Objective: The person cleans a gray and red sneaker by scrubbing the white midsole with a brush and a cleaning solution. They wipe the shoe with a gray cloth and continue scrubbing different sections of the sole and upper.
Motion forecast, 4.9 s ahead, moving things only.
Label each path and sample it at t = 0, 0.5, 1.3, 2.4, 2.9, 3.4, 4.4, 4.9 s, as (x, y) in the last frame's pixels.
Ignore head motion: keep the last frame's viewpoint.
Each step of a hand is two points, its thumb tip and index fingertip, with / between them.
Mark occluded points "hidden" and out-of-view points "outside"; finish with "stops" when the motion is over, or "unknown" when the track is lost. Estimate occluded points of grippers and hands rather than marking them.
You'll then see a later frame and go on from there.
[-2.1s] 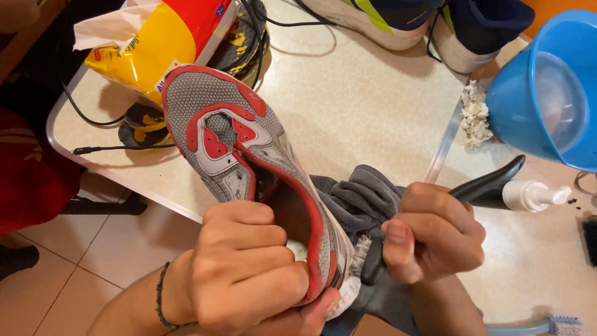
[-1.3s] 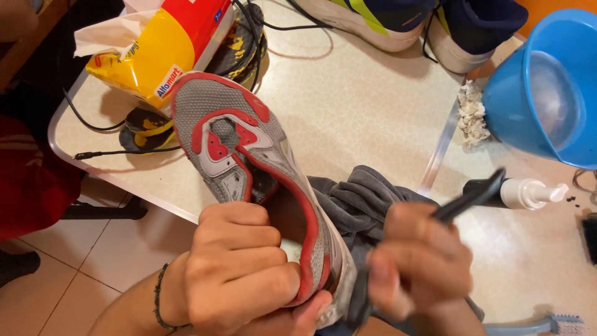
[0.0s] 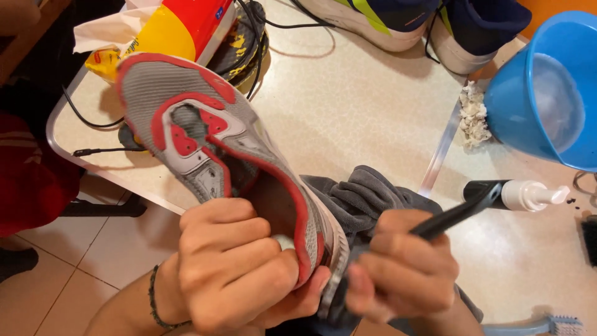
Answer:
gray and red sneaker: (235, 170) (225, 174) (247, 178) (242, 176) (213, 171) (212, 175) (234, 190) (229, 186)
black-handled scrub brush: (410, 238) (427, 216) (406, 236) (408, 223) (398, 263) (456, 238) (466, 226) (407, 267)
left hand: (329, 268)/(271, 282) (328, 276)/(262, 289) (330, 297)/(270, 296) (334, 279)/(270, 285) (328, 240)/(280, 259) (342, 222)/(295, 220) (329, 231)/(305, 219) (328, 226)/(303, 218)
right hand: (353, 263)/(359, 269) (382, 230)/(382, 246) (360, 269)/(368, 269) (364, 251)/(368, 250) (347, 266)/(354, 285) (388, 225)/(387, 224) (410, 212)/(405, 214) (321, 268)/(337, 259)

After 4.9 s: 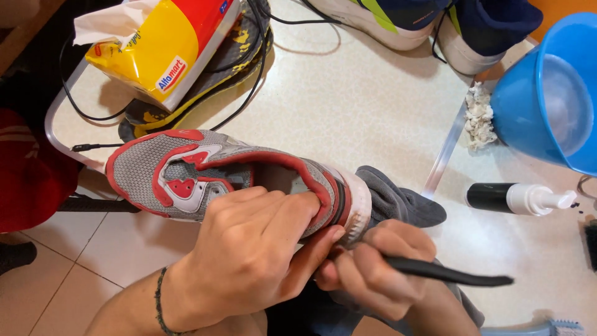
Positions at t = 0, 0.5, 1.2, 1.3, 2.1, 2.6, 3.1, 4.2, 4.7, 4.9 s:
gray and red sneaker: (238, 183) (235, 186) (238, 178) (252, 181) (241, 168) (294, 153) (306, 158) (314, 147) (320, 145) (322, 147)
black-handled scrub brush: (415, 268) (475, 234) (440, 202) (432, 203) (425, 246) (420, 127) (434, 164) (423, 253) (455, 243) (470, 225)
left hand: (338, 225)/(312, 217) (337, 230)/(310, 217) (346, 257)/(291, 257) (346, 263)/(287, 268) (346, 253)/(292, 258) (329, 233)/(296, 227) (272, 186)/(264, 184) (267, 145)/(254, 172) (274, 160)/(236, 189) (275, 168)/(240, 193)
right hand: (328, 267)/(344, 259) (417, 220)/(412, 218) (393, 207)/(394, 216) (383, 213)/(387, 219) (359, 262)/(360, 265) (421, 128)/(408, 124) (440, 163)/(425, 156) (350, 258)/(365, 242) (384, 258)/(409, 235) (413, 236)/(431, 208)

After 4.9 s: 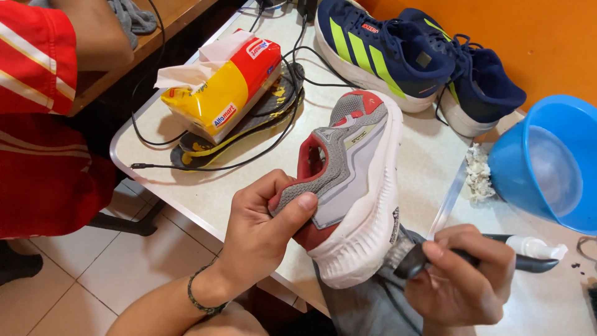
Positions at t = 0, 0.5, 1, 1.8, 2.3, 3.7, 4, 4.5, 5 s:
gray and red sneaker: (347, 185) (345, 189) (346, 186) (338, 170) (336, 169) (339, 170) (341, 172) (311, 171) (306, 168)
black-handled scrub brush: (466, 259) (435, 283) (430, 287) (456, 260) (446, 271) (467, 264) (470, 255) (433, 253) (459, 179)
left hand: (309, 197)/(278, 216) (308, 194)/(272, 213) (313, 197)/(278, 217) (306, 195)/(270, 217) (306, 192)/(268, 213) (305, 195)/(267, 216) (306, 197)/(270, 218) (268, 199)/(259, 198) (249, 205)/(243, 196)
right hand: (418, 266)/(434, 244) (387, 302)/(400, 277) (386, 309)/(398, 282) (407, 265)/(424, 241) (396, 287)/(407, 261) (404, 270)/(420, 248) (413, 260)/(429, 236) (382, 269)/(389, 244) (448, 177)/(454, 169)

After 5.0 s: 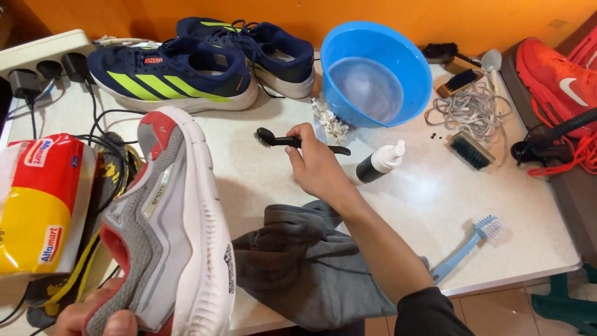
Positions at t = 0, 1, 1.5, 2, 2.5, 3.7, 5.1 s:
gray and red sneaker: (168, 229) (196, 222) (187, 234) (147, 241) (123, 240) (201, 223) (136, 239)
gray cloth: (308, 271) (334, 267) (327, 303) (343, 282) (324, 316) (298, 296) (295, 254)
left hand: (125, 312)/(117, 306) (165, 295)/(143, 328) (192, 286)/(174, 324) (169, 271)/(165, 314) (204, 280)/(196, 301) (207, 286)/(191, 271) (50, 301)/(58, 257)
right hand: (289, 148)/(292, 138) (342, 221)/(354, 224) (271, 275)/(259, 264) outside (275, 276)/(271, 255) (307, 261)/(320, 261) (322, 158)/(321, 161)

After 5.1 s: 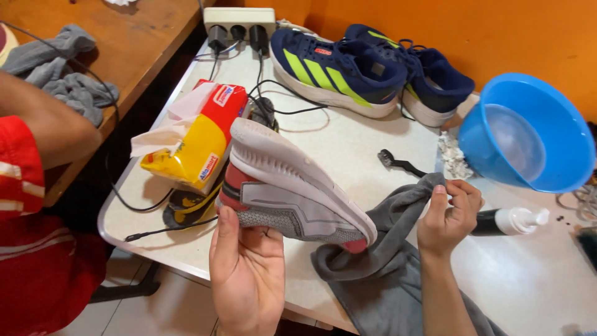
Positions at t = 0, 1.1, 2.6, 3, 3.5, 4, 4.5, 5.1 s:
gray and red sneaker: (291, 191) (301, 249) (287, 171) (284, 167) (300, 197) stops
gray cloth: (387, 266) (402, 288) (402, 251) (398, 251) (369, 253) (356, 259) (358, 258) (364, 256)
left hand: (225, 211)/(233, 179) (218, 223)/(227, 224) (218, 181)/(225, 190) (225, 192)/(223, 189) (235, 202)/(228, 185) stops
right hand: (442, 189)/(438, 192) (421, 196)/(420, 199) (410, 194)/(406, 196) (410, 192)/(406, 194) (408, 191)/(407, 193) stops

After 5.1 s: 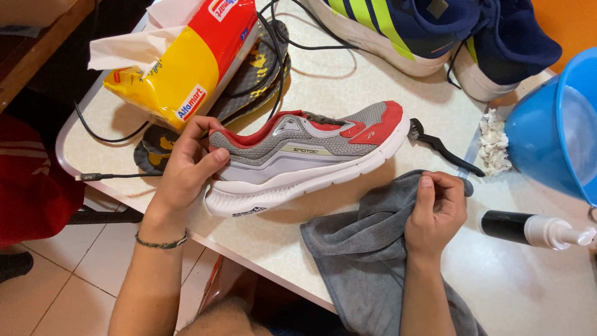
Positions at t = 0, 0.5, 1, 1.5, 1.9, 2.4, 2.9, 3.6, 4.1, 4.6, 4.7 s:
gray and red sneaker: (303, 159) (305, 159) (306, 156) (302, 151) (347, 129) (340, 149) (315, 123) (329, 120) (340, 126) stops
black and white foam pump bottle: (534, 230) (534, 230) (534, 230) (534, 223) (402, 235) (367, 234) (368, 242) (353, 255) (341, 252) (343, 249) (345, 248)
left hand: (223, 157)/(221, 134) (224, 159)/(222, 137) (228, 152)/(222, 135) (225, 149)/(216, 139) (252, 154)/(243, 149) (257, 146)/(264, 152) (243, 150)/(239, 142) (280, 186)/(269, 172) (292, 200)/(274, 188) stops
right hand: (430, 177)/(428, 178) (430, 178)/(427, 178) (561, 217)/outside (534, 201)/(591, 237) (382, 225)/(421, 222) (373, 253)/(364, 216) (389, 258)/(356, 231) (343, 274)/(339, 242) (321, 262)/(339, 249) (325, 253)/(340, 242) (327, 251)/(347, 247)

